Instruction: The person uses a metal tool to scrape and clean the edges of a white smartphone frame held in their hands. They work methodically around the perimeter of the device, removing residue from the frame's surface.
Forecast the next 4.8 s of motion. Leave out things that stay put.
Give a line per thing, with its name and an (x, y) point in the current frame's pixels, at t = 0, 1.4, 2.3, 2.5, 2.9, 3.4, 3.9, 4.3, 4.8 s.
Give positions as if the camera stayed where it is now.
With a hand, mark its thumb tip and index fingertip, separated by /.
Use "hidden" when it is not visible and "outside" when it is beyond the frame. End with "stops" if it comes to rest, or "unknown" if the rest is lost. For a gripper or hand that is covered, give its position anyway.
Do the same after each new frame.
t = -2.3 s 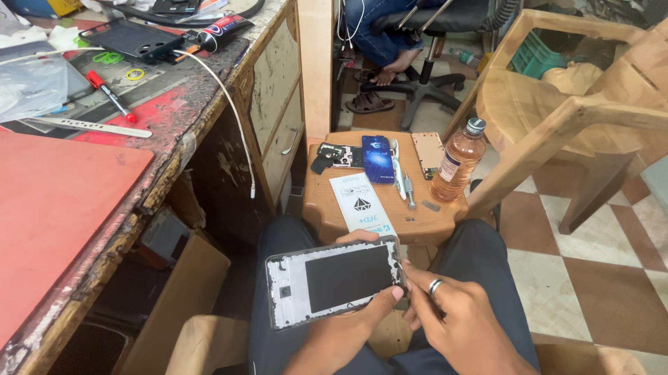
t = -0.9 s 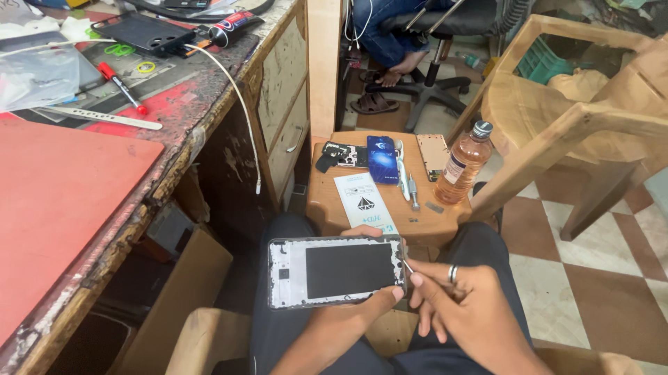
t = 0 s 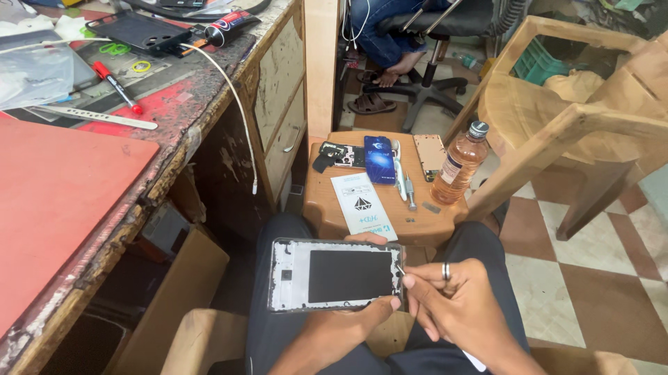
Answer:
white smartphone frame with black center: (336, 275) (332, 273) (338, 279) (339, 282) (344, 287) (343, 288) (352, 235) (365, 210) (361, 203)
metal tweezers: (406, 276) (414, 260) (414, 274) (415, 276) (406, 269) (436, 278) (462, 276) (465, 274) (441, 263)
left hand: (394, 300)/(382, 246) (393, 285)/(377, 239) (395, 288)/(379, 242) (397, 289)/(384, 246) (396, 292)/(386, 245) (399, 303)/(389, 253) (386, 262)/(385, 245) (389, 227)/(385, 218) (391, 219)/(388, 227)
right hand: (407, 279)/(399, 293) (413, 265)/(400, 257) (405, 282)/(398, 249) (407, 281)/(399, 252) (422, 284)/(411, 272) (429, 260)/(411, 282) (447, 246)/(423, 242) (452, 247)/(429, 235) (435, 256)/(434, 258)

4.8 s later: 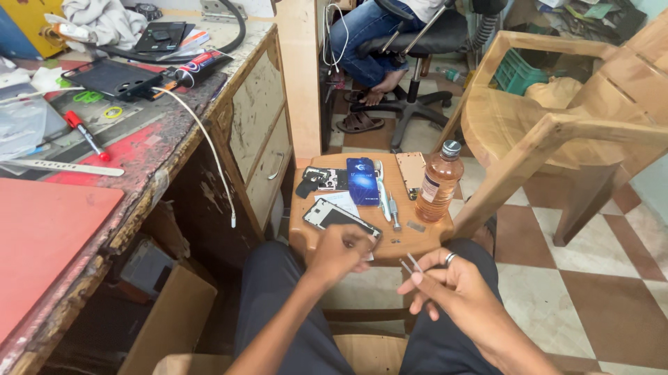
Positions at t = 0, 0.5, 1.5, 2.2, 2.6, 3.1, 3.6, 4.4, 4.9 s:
white smartphone frame with black center: (341, 222) (341, 222) (341, 222) (349, 218) (351, 216) (312, 266) (321, 275) (323, 282) (322, 283)
metal tweezers: (423, 279) (410, 288) (413, 245) (393, 209) (393, 210) (402, 266) (403, 281) (409, 280) (398, 267)
left hand: (373, 237)/(372, 245) (389, 283)/(388, 282) (317, 298)/(320, 287) (340, 269)/(336, 259) (346, 239)/(353, 240) (341, 267)/(333, 239) (357, 276)/(356, 257) (362, 282)/(359, 262) (361, 282)/(363, 269)
right hand: (416, 273)/(416, 274) (405, 293)/(405, 292) (394, 251)/(407, 235) (365, 244)/(377, 215) (370, 237)/(374, 217) (383, 279)/(382, 231) (396, 284)/(392, 256) (406, 287)/(397, 260) (407, 291)/(398, 258)

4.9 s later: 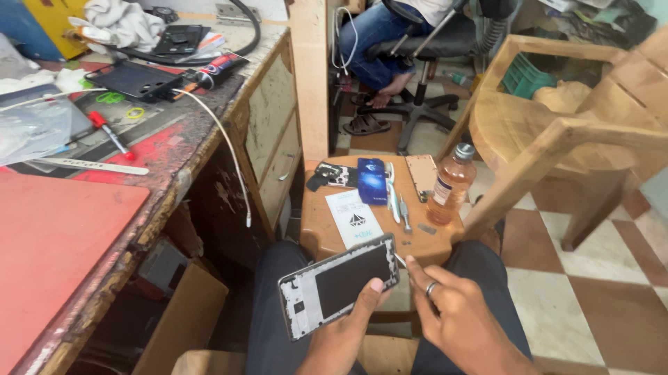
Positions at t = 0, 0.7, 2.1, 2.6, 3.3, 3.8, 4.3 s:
white smartphone frame with black center: (338, 284) hidden hidden (251, 268) (319, 275) (357, 295) (359, 294)
metal tweezers: (411, 271) hidden hidden (353, 247) (418, 267) (448, 279) (453, 266)
left hand: (376, 285)/(377, 272) (339, 265)/(333, 240) (327, 270)/(325, 249) (294, 262)/(293, 242) (348, 282)/(345, 262) (384, 310)/(372, 278) (384, 314)/(371, 277)
right hand: (420, 294)/(411, 262) (382, 250)/(380, 236) (363, 243)/(362, 234) (348, 253)/(348, 241) (416, 259)/(402, 261) (439, 264)/(429, 268) (438, 259)/(441, 275)

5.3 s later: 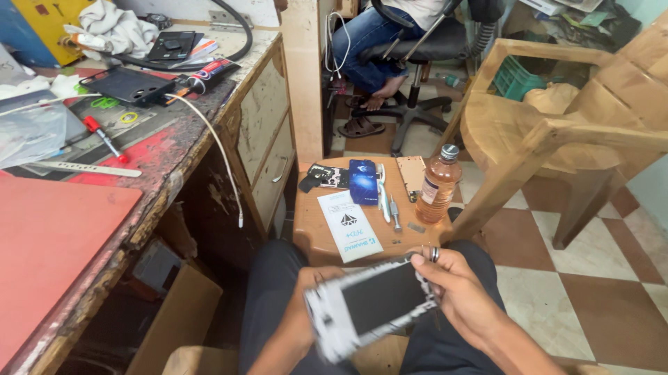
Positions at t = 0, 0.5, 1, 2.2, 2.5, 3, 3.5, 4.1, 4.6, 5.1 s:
white smartphone frame with black center: (373, 306) (372, 323) (362, 319) (362, 322) (360, 322) (356, 323) (357, 324) (358, 328) (358, 328) (351, 330)
metal tweezers: (431, 297) (409, 287) (387, 278) (389, 277) (387, 276) (386, 279) (391, 279) (394, 282) (382, 278) (383, 280)
left hand: (364, 287)/(368, 296) (386, 305)/(394, 285) (378, 299)/(379, 268) (375, 295)/(379, 264) (375, 298)/(378, 263) (375, 306)/(372, 261) (376, 307)/(374, 265) (378, 305)/(382, 272) (377, 303)/(383, 276) (373, 305)/(379, 271)
right hand: (415, 259)/(410, 270) (411, 257)/(403, 258) (399, 291)/(385, 268) (416, 302)/(379, 271) (412, 302)/(378, 271) (401, 312)/(370, 275) (396, 294)/(373, 275) (400, 288)/(387, 270) (400, 297)/(383, 278) (410, 308)/(377, 276)

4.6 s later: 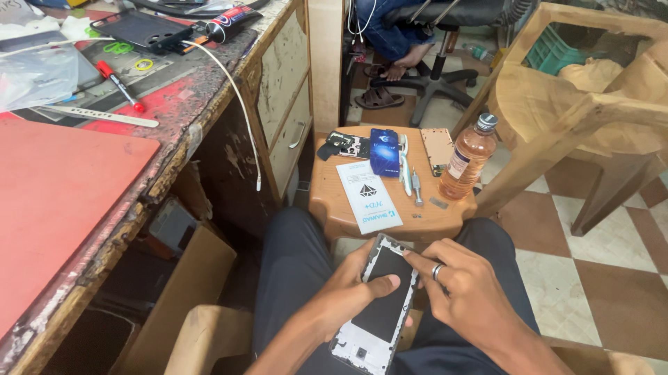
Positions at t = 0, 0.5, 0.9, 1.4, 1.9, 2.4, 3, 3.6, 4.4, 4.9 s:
white smartphone frame with black center: (377, 305) (369, 306) (368, 306) (400, 317) (381, 307) (380, 309) (380, 310) (373, 307) stops
metal tweezers: (404, 255) (404, 258) (404, 258) (415, 239) (407, 257) (403, 256) (401, 258) (406, 260) (395, 259) (394, 261)
left hand: (398, 281)/(405, 254) (394, 282)/(400, 249) (392, 283)/(399, 250) (419, 305)/(421, 267) (400, 282)/(407, 251) (400, 282)/(407, 252) (400, 287)/(403, 257) (396, 286)/(404, 255) (393, 285)/(397, 254) (392, 290)/(393, 252)
right hand: (422, 276)/(405, 255) (430, 288)/(398, 253) (419, 286)/(393, 254) (425, 269)/(409, 237) (428, 280)/(414, 254) (427, 287)/(407, 254) (424, 288)/(401, 254) (413, 271)/(404, 254) (415, 283)/(395, 254) (417, 292)/(396, 255)

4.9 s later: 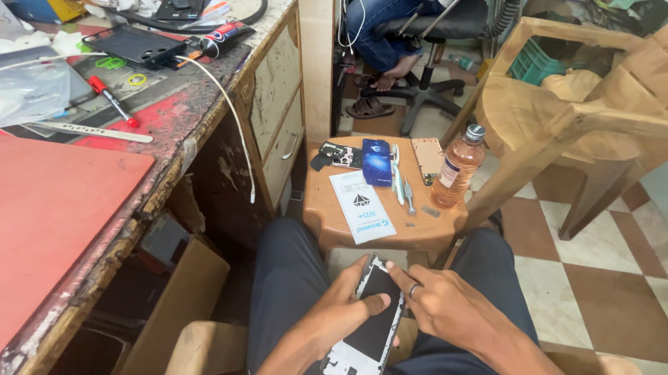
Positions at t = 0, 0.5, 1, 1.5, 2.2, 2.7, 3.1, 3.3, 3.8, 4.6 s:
white smartphone frame with black center: (364, 319) (365, 316) (365, 317) (368, 310) (364, 309) (366, 309) (367, 310) (367, 307) (365, 242) (367, 211)
metal tweezers: (388, 272) (393, 272) (398, 272) (417, 280) (403, 276) (405, 277) (406, 280) (417, 273) (442, 265) (415, 271)
left hand: (387, 301)/(387, 263) (388, 299)/(389, 259) (389, 298)/(395, 264) (388, 290)/(387, 251) (384, 290)/(383, 252) (385, 291)/(385, 253) (387, 292)/(387, 253) (384, 290)/(383, 251) (361, 232)/(348, 208) (383, 262)/(388, 248)
right hand: (412, 302)/(391, 265) (410, 295)/(393, 260) (426, 290)/(403, 267) (415, 288)/(400, 254) (405, 284)/(395, 280) (409, 274)/(411, 298) (409, 271)/(414, 302) (417, 258)/(410, 290) (432, 253)/(424, 265) (418, 278)/(417, 285)

